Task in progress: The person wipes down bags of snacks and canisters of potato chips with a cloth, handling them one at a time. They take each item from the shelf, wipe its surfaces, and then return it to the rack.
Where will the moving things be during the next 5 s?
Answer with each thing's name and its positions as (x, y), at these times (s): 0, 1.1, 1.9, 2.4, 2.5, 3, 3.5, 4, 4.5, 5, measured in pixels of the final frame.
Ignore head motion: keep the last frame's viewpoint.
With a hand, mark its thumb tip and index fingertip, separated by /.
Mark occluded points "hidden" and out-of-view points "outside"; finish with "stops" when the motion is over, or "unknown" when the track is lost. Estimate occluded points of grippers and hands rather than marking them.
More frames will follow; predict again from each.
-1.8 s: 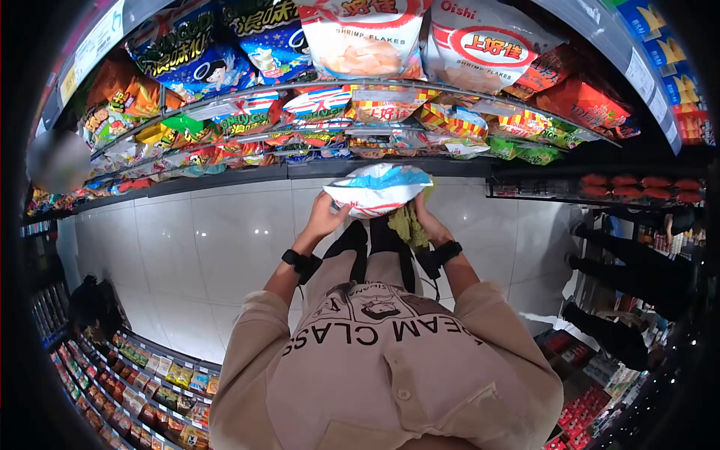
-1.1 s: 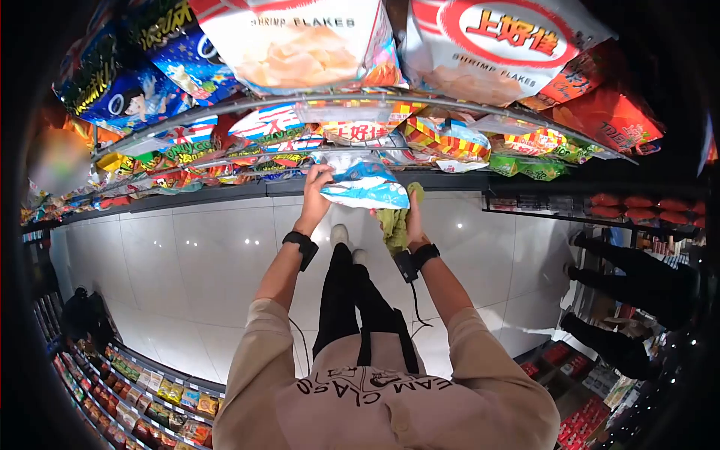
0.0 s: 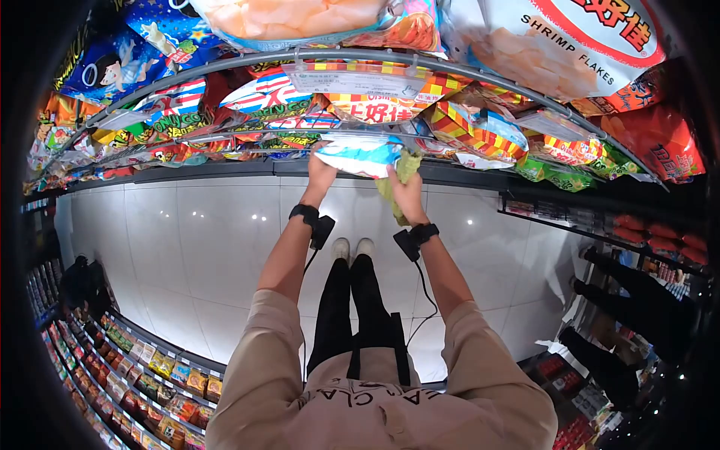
green cleaning cloth: (398, 182) (392, 175) (390, 162) (403, 160) (403, 156) (395, 134) (404, 143) (398, 139) stops
white and blue Oishi snack bag: (360, 155) (347, 159) (358, 149) (360, 148) (359, 145) (353, 128) (365, 132) (362, 133) (360, 131) (357, 129)
left hand: (343, 162)/(334, 143) (331, 155)/(337, 151) (331, 132)/(342, 132) (348, 164)/(344, 142) (344, 153)/(342, 134) (330, 141)/(336, 137) (351, 148)/(352, 131) (355, 157)/(345, 126) (353, 155)/(346, 133) (357, 153)/(346, 127)
right hand: (388, 168)/(393, 164) (376, 176)/(381, 168) (387, 148)/(394, 137) (378, 175)/(391, 147) (380, 164)/(393, 137) (360, 152)/(374, 127) (372, 154)/(386, 131) (366, 152)/(380, 127) (368, 152)/(380, 136) (364, 148)/(379, 129)

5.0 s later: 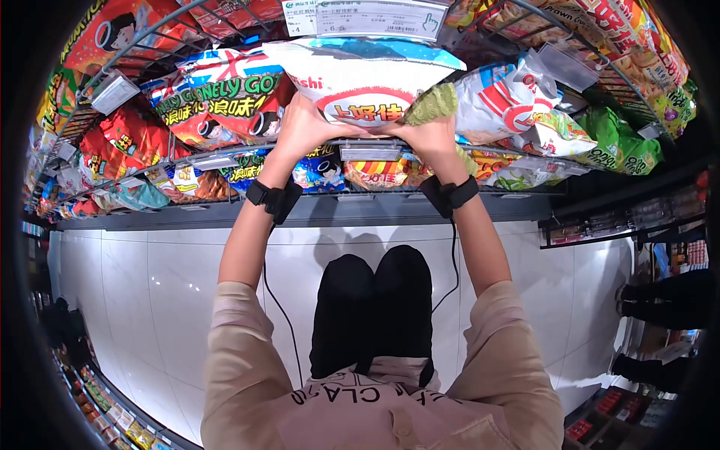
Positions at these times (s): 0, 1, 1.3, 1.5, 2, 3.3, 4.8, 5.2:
green cleaning cloth: (433, 107) (457, 82) (451, 95) (454, 105) (448, 106) (532, 136) (560, 138) (539, 125)
white and red Oishi shrimp flakes bag: (501, 103) (501, 103) (501, 103) (501, 103) (501, 103) (492, 112) (467, 99) (464, 98)
left hand: (364, 134)/(342, 92) (354, 84)/(341, 67) (355, 100)/(343, 83) (355, 108)/(344, 89) (354, 105)/(343, 87) (496, 153)/(476, 85) (471, 120)/(463, 107) (470, 116)/(456, 102)
right hand: (376, 129)/(400, 97) (397, 80)/(412, 50) (388, 92)/(411, 59) (397, 99)/(414, 73) (397, 90)/(410, 76) (524, 117)/(528, 108) (534, 120)/(537, 114) (527, 85)/(523, 86)

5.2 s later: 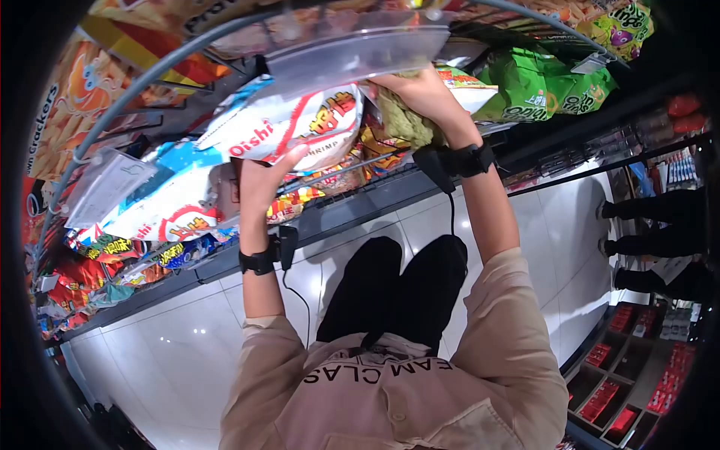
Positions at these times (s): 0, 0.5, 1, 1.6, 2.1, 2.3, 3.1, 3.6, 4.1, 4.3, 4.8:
green cleaning cloth: (402, 118) (403, 90) (434, 85) (413, 97) (391, 109) (378, 109) (291, 84) (298, 114) (274, 122) (344, 118) (368, 128)
white and red Oishi shrimp flakes bag: (298, 124) (295, 131) (302, 129) (310, 125) (315, 116) (316, 108) (299, 112) (291, 99) (300, 106) (293, 116) (302, 111)
left hand: (304, 149)/(291, 132) (283, 155)/(274, 142) (269, 150)/(257, 128) (261, 132)/(251, 123) (263, 79)/(240, 88) (263, 78)/(232, 94) (272, 113)/(239, 109) (281, 133)/(240, 112) (283, 138)/(258, 120) stops
right hand: (366, 72)/(365, 73) (353, 98)/(352, 77) (385, 98)/(390, 66) (371, 83)/(375, 75) (362, 65)/(366, 63) (360, 62)/(383, 46) (286, 100)/(292, 93) (312, 134)/(293, 113) (292, 136)/(276, 121) (330, 65)/(331, 60) (365, 88)/(363, 77)

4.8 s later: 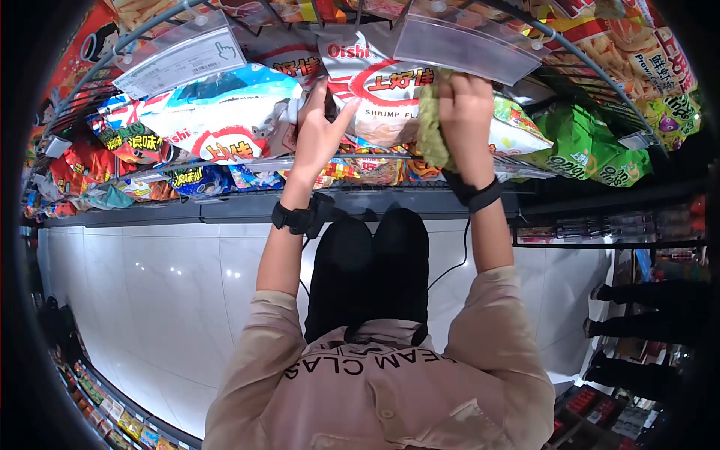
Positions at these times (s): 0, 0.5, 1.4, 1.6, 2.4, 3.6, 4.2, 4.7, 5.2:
green cleaning cloth: (433, 126) (435, 122) (529, 165) (515, 198) (503, 149) (467, 89) (463, 103) (506, 107) (524, 113)
white and red Oishi shrimp flakes bag: (380, 88) (380, 88) (398, 88) stops
white Oishi snack bag with orange lettering and green trim: (515, 128) (515, 128) (515, 128) (515, 128) (514, 120) (522, 122) (534, 123) (510, 120) (509, 115)
left hand: (353, 102)/(333, 79) (351, 102)/(336, 82) (428, 165)/(431, 142) (466, 167)/(447, 117) (513, 109)/(481, 108) (486, 110)/(476, 92) (482, 96)/(474, 90) (475, 82)/(466, 98) (467, 84)/(461, 96)
right hand: (443, 90)/(445, 80) (439, 94)/(440, 80) (539, 158)/(554, 141) (529, 186)/(546, 169) (529, 100)/(538, 103) (475, 120)/(481, 90) (477, 137)/(476, 101) (511, 143)/(514, 101) (516, 148)/(522, 113)

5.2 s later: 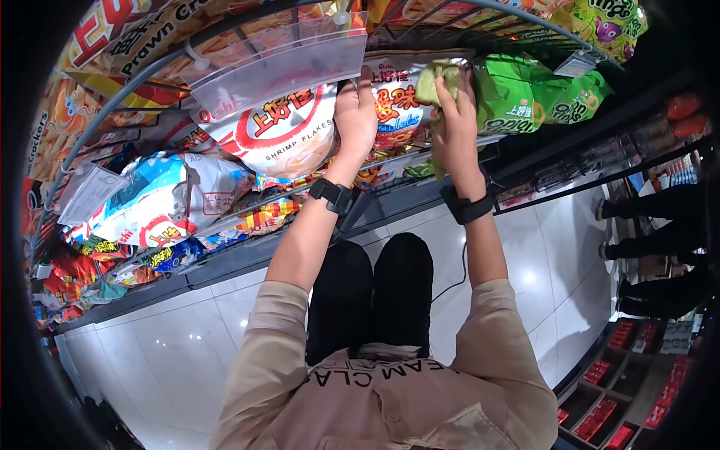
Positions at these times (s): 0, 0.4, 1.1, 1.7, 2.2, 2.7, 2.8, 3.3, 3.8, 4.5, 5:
green cleaning cloth: (436, 84) (406, 110) (392, 125) (400, 141) (401, 132) (480, 297) (490, 340) hidden hidden hidden hidden
left hand: (365, 80)/(366, 94) (366, 75)/(367, 98) (364, 77)/(367, 95) (363, 83)/(364, 89) (422, 160)/(408, 137) unknown
right hand: (443, 125)/(432, 86) (422, 139)/(408, 100) (417, 160)/(401, 120) (421, 160)/(410, 148) (413, 140)/(408, 133) (505, 273)/(497, 250) (520, 319)/(509, 303) unknown

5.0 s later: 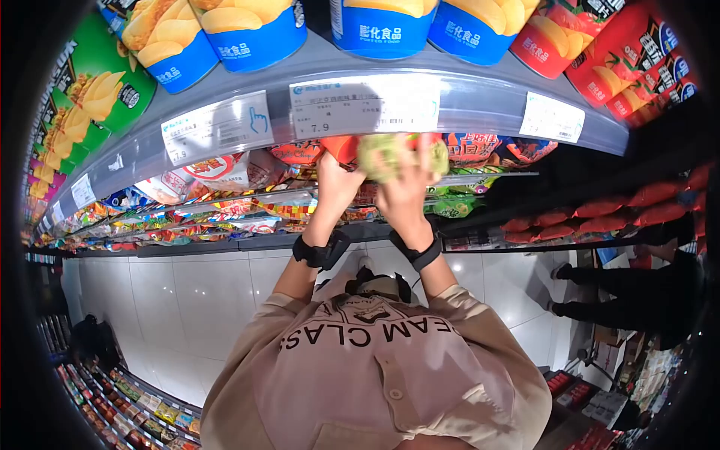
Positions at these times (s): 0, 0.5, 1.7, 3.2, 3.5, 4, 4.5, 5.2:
green cleaning cloth: (394, 157) (386, 162) (194, 265) (103, 255) (92, 245) (93, 252) (85, 253) (84, 243)
red Oishi chips bag: (366, 147) (361, 145) (293, 164) (293, 164) (293, 164) (293, 164) hidden hidden
left hand: (374, 161)/(363, 144) (344, 171)/(332, 159) (152, 296)/(153, 295) (82, 224)/(74, 222) (74, 224)/(63, 226) (75, 227)/(68, 221) (73, 224)/(71, 214) (57, 238)/(57, 235)
right hand: (385, 174)/(378, 151) (375, 173)/(369, 156) (186, 262)/(190, 255) (102, 259)/(103, 247) (92, 249)/(91, 237) (92, 252)/(94, 244) (84, 251)/(85, 244) (80, 230)/(80, 218)

